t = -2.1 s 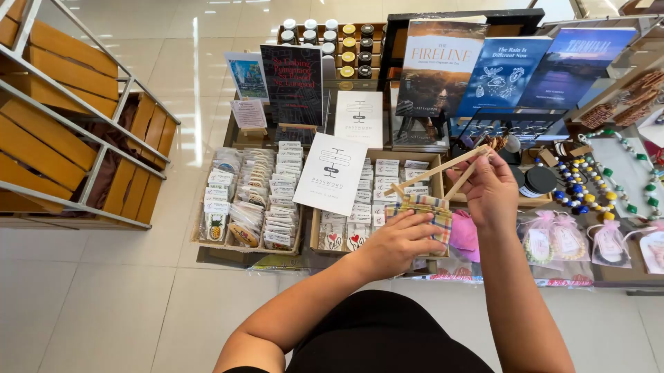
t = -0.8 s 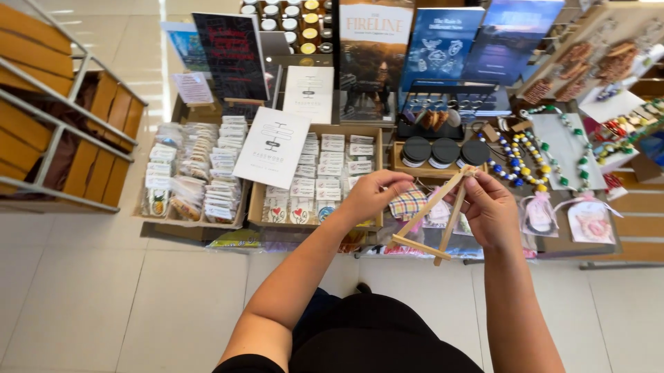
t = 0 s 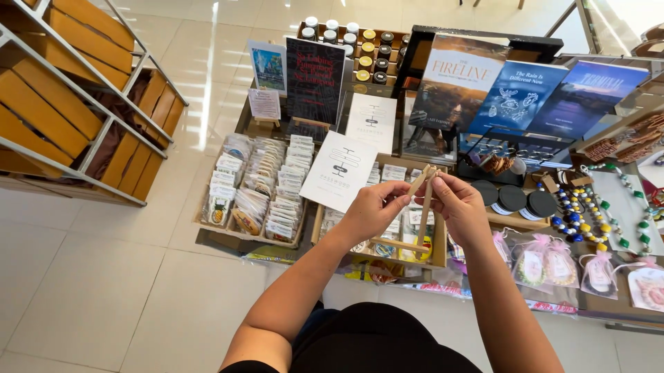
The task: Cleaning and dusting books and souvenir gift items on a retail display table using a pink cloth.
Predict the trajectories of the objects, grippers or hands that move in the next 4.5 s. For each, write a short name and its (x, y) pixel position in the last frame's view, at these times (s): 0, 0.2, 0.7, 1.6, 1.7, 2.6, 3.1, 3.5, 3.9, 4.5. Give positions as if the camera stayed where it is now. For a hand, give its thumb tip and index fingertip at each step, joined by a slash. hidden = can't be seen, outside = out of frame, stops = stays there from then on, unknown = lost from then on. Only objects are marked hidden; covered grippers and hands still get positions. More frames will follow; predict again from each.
small wooden easel: (413, 216) (394, 204) (347, 184) (341, 172) (343, 172) (372, 182) (347, 164) (361, 129) (377, 104) (382, 108)
left hand: (410, 198)/(413, 189) (389, 187)/(394, 163) (344, 159)/(352, 143) (337, 149)/(346, 130) (339, 148)/(347, 127) (371, 160)/(380, 142) (346, 136)/(355, 118) (363, 102)/(371, 85) (380, 76)/(387, 68) (383, 85)/(387, 79)
right hand: (441, 180)/(428, 174) (420, 170)/(408, 168) (380, 145)/(371, 152) (372, 146)/(367, 136) (375, 145)/(370, 135) (400, 153)/(393, 153) (370, 141)/(368, 132) (380, 104)/(377, 101) (389, 77)/(385, 76) (391, 87)/(388, 84)

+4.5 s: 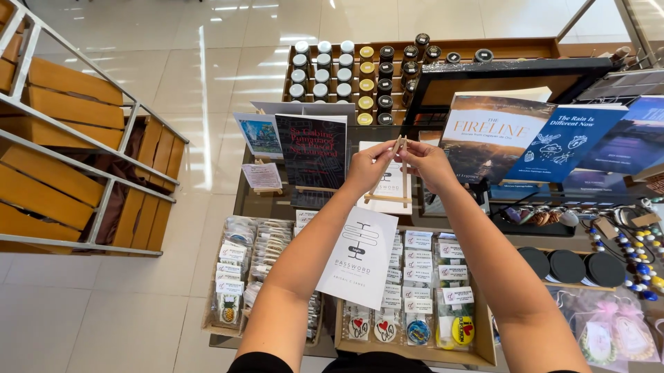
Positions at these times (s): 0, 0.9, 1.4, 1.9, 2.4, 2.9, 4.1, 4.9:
small wooden easel: (393, 176) (391, 175) (392, 175) (393, 172) (395, 164) (389, 164) (387, 188) (387, 188)
white Password book: (358, 256) (358, 256) (358, 256) (358, 256) (358, 256) (358, 256) (375, 223) (396, 154)
left hand: (392, 152)/(396, 141) (388, 156)/(391, 146) (388, 159)/(391, 149) (389, 155)/(393, 143) (391, 151)/(394, 139) (384, 150)/(385, 136) (342, 223)/(340, 218) (361, 163)/(363, 163)
right hand: (401, 150)/(398, 143) (398, 156)/(396, 149) (398, 158)/(396, 149) (398, 152)/(396, 145) (399, 148)/(397, 141) (396, 151)/(397, 135) (405, 232)/(401, 228) (424, 161)/(422, 153)

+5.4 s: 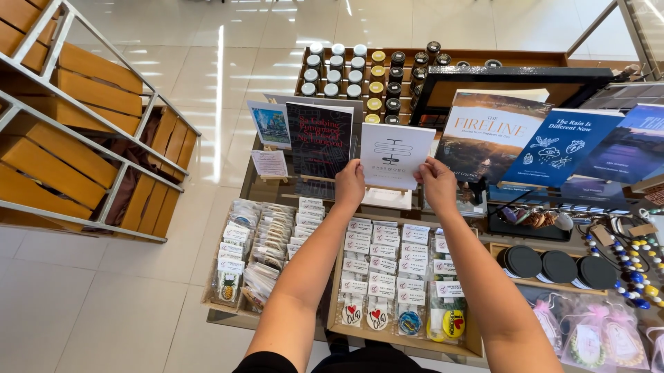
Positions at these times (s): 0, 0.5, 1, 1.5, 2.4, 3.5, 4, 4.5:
left hand: (360, 166)/(362, 163) (361, 166)/(360, 159) (365, 176)/(357, 159) (368, 179)/(355, 168) (371, 177)/(356, 167) (358, 255)/(368, 245) (394, 281)/(403, 268) (480, 329)/(482, 311)
right hand: (422, 165)/(423, 157) (412, 183)/(415, 169) (409, 183)/(409, 178) (405, 181)/(405, 179) (404, 178)/(405, 177) (416, 254)/(416, 245) (420, 276)/(418, 264) (512, 322)/(509, 306)

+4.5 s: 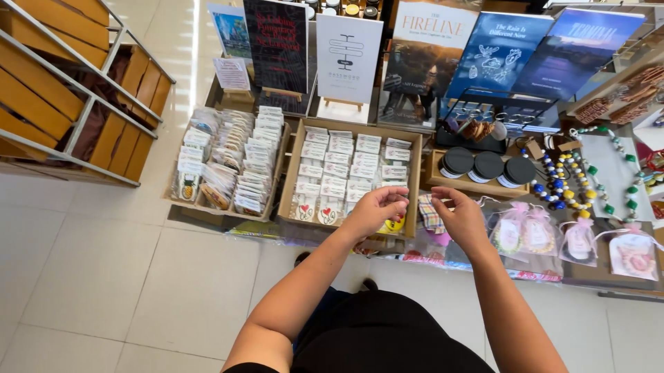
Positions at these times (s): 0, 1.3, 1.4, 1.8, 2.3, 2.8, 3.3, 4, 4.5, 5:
plaid cloth: (431, 213) (435, 208) (438, 206) (458, 187) (426, 167) (422, 167) (436, 171) (431, 178) (440, 213) (436, 212)
pink cloth: (439, 237) (439, 237) (439, 237) (439, 237) (439, 237) (439, 237) (437, 224) (433, 224) (466, 194) (464, 171)
left hand: (403, 204)/(408, 192) (413, 196)/(418, 193) (411, 193)/(416, 189) (414, 175)/(420, 172) (406, 174)/(413, 152) (405, 186)/(411, 157) (430, 166)/(431, 157) (440, 180)/(438, 159) (442, 200)/(456, 179) (469, 181)/(472, 146)
right hand: (432, 200)/(433, 190) (434, 223)/(435, 201) (443, 218)/(439, 201) (461, 189)/(464, 177) (427, 167)/(422, 163) (425, 166)/(417, 161) (437, 209)/(440, 198) (447, 220)/(446, 207) (482, 188)/(477, 179) (468, 167)/(467, 154)

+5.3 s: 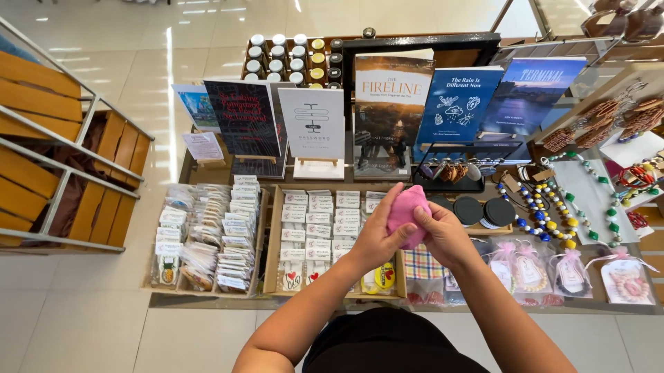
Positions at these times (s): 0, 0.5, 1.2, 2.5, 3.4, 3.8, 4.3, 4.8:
pink cloth: (408, 214) (371, 209) (365, 185) (367, 209) (336, 197) (346, 214) (369, 208) (374, 184)
The Fireline book: (391, 104) (391, 104) (391, 104) (394, 93) (388, 188) (400, 213) (385, 225) (403, 239)
left hand: (415, 229)/(401, 184) (370, 203)/(371, 181) (363, 167)/(373, 162) (374, 195)/(381, 189) (345, 196)/(343, 180) (352, 216)/(354, 204) (357, 226)/(364, 203) (383, 202)/(376, 188)
right hand: (420, 207)/(407, 203) (387, 212)/(383, 206) (415, 136)/(424, 120) (419, 97)/(419, 84) (428, 182)/(415, 177) (435, 218)/(423, 211) (419, 225)/(394, 222) (440, 236)/(416, 228)

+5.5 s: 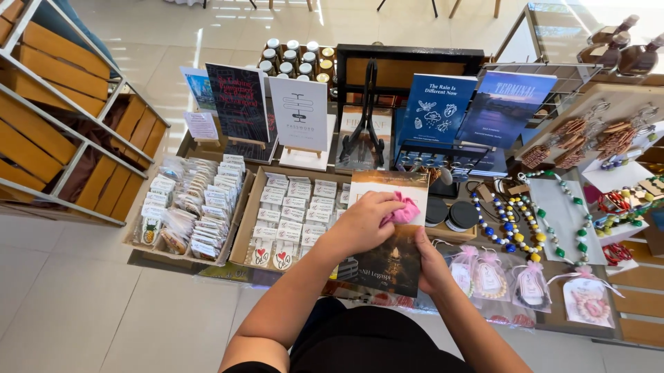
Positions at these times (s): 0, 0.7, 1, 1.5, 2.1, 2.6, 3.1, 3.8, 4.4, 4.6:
pink cloth: (403, 209) (398, 176) (392, 209) (346, 198) (322, 194) (302, 207) (312, 166) (309, 203) (315, 187) (320, 184)
The Fireline book: (385, 233) (379, 232) (384, 224) (376, 215) (362, 203) (368, 200) (363, 220) (399, 195) (349, 183) (348, 188)
left hand: (391, 225)/(404, 205) (396, 197)/(397, 176) (379, 224)/(388, 206) (337, 215)/(343, 196) (309, 211)/(321, 193) (286, 217)/(300, 209) (306, 181)/(316, 162) (299, 203)/(309, 193) (316, 190)/(328, 169) (319, 199)/(327, 175)
right hand: (422, 229)/(399, 227) (418, 225)/(393, 224) (422, 219)/(394, 223) (415, 214)/(386, 212) (396, 206)/(371, 200) (392, 208)/(387, 199) (389, 219)/(375, 214) (418, 207)/(404, 200) (356, 194)/(381, 181) (348, 199)/(371, 177)

